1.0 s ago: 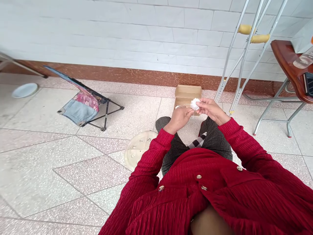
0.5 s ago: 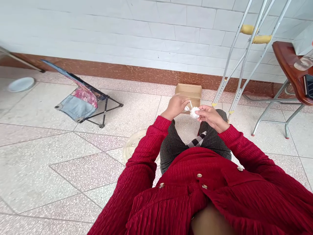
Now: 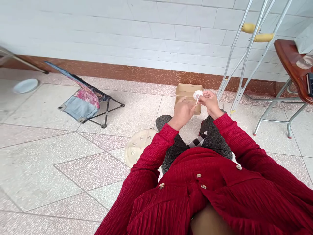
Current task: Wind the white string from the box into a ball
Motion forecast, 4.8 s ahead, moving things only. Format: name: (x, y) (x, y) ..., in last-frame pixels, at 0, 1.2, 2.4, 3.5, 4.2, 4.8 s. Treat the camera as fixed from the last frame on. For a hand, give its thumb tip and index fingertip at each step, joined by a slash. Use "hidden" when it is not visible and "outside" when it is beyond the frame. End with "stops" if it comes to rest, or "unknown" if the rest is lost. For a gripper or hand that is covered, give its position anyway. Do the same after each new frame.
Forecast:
white string ball: (198, 95) (202, 92) (197, 99) (202, 92) (198, 107) (196, 109)
right hand: (195, 95)/(202, 95) (201, 92)/(205, 93) (197, 100)/(199, 99) (201, 92)/(205, 93) (196, 107)/(201, 106) (198, 109)/(199, 108)

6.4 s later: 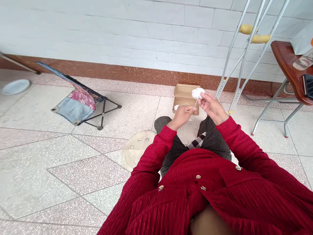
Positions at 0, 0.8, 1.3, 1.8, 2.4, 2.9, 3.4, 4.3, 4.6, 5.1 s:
white string ball: (198, 93) (197, 97) (197, 102) (199, 100) (199, 105) (195, 115) (198, 101) (209, 84) (216, 80) (224, 74)
right hand: (199, 95)/(201, 95) (198, 98)/(201, 98) (199, 105)/(199, 102) (199, 99)/(202, 97) (196, 103)/(202, 102) (195, 112)/(197, 111) (197, 99)/(201, 99) (212, 80)/(210, 82) (219, 75)/(217, 77) (228, 69)/(225, 72)

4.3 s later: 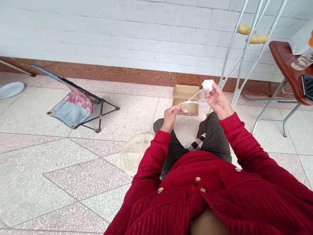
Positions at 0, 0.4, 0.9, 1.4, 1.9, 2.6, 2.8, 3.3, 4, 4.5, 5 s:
white string ball: (208, 86) (215, 81) (223, 75) (194, 89) (195, 96) (195, 104) (196, 97) (194, 114) (193, 98) (193, 109) (194, 100)
left hand: (181, 106)/(183, 109) (171, 105)/(173, 105) (151, 109)/(152, 110) (202, 102)/(203, 98) (194, 111)/(195, 118) (192, 106)/(190, 111) (195, 109)/(195, 116) (189, 105)/(189, 109) (193, 110)/(193, 116) (190, 102)/(188, 107) (193, 111)/(193, 116)
right hand: (211, 81)/(209, 83) (219, 77)/(216, 79) (227, 71)/(225, 74) (194, 88)/(195, 83) (196, 94)/(197, 93) (193, 106)/(195, 102) (197, 97)/(200, 94) (195, 114)/(196, 111) (194, 97)/(196, 95) (192, 110)/(195, 106) (196, 101)/(197, 98)

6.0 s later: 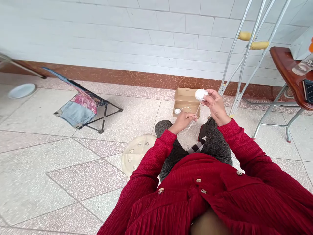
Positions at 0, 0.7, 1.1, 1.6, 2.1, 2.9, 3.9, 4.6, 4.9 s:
white string ball: (201, 95) (198, 103) (203, 95) (208, 87) (203, 90) (209, 86) (198, 96) (197, 101) (197, 98)
left hand: (197, 116)/(196, 122) (194, 108)/(196, 112) (195, 119)/(195, 126) (184, 115)/(184, 110) (202, 105)/(204, 111) (186, 107)/(187, 99) (197, 110)/(198, 116) (195, 105)/(194, 111) (196, 109)/(197, 115)
right hand: (203, 95)/(206, 92) (198, 104)/(201, 100) (205, 94)/(205, 90) (209, 88)/(210, 81) (203, 92)/(204, 84) (208, 86)/(210, 79) (199, 97)/(198, 91) (198, 103)/(198, 99) (199, 98)/(199, 94)

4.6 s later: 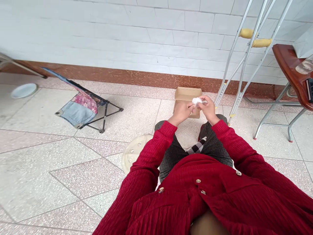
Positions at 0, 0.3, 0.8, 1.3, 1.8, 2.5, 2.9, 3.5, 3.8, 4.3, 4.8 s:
white string ball: (197, 101) (196, 99) (198, 116) (198, 102) (206, 83) (197, 107) (197, 99) (183, 115) (188, 104) (192, 100) (193, 118)
left hand: (195, 106)/(194, 112) (195, 110)/(196, 116) (195, 112)/(193, 117) (197, 96)/(195, 101) (201, 95)/(202, 100) (193, 109)/(191, 113) (192, 117)/(193, 123) (184, 107)/(184, 111) (184, 104)/(184, 109) (189, 114)/(190, 118) (189, 105)/(190, 108)
right hand: (198, 104)/(198, 99) (199, 98)/(199, 95) (199, 117)/(199, 114) (198, 102)/(200, 98) (209, 83)/(208, 81) (197, 110)/(201, 105) (198, 102)/(201, 99) (185, 115)/(184, 110) (187, 106)/(192, 102) (193, 101)/(195, 98) (196, 121)/(194, 114)

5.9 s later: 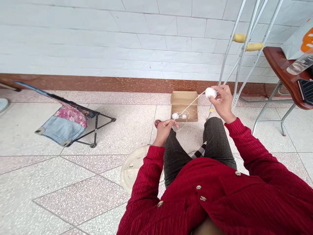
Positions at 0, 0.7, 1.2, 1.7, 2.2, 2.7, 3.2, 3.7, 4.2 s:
white string ball: (211, 93) (204, 97) (199, 98) (196, 103) (196, 101) (199, 98) (200, 101) (202, 100) (200, 97)
left hand: (175, 120)/(177, 126) (200, 106)/(201, 115) (195, 122)/(198, 130) (193, 105)/(194, 112) (193, 111)/(195, 117) (195, 121)/(194, 130) (197, 109)/(197, 112) (189, 109)/(192, 112) (199, 113)/(199, 122)
right hand: (211, 96)/(211, 87) (205, 101)/(202, 93) (200, 102)/(198, 94) (196, 106)/(194, 98) (198, 105)/(194, 97) (199, 101)/(197, 93) (198, 102)/(198, 96) (200, 102)/(199, 96) (200, 100)/(198, 92)

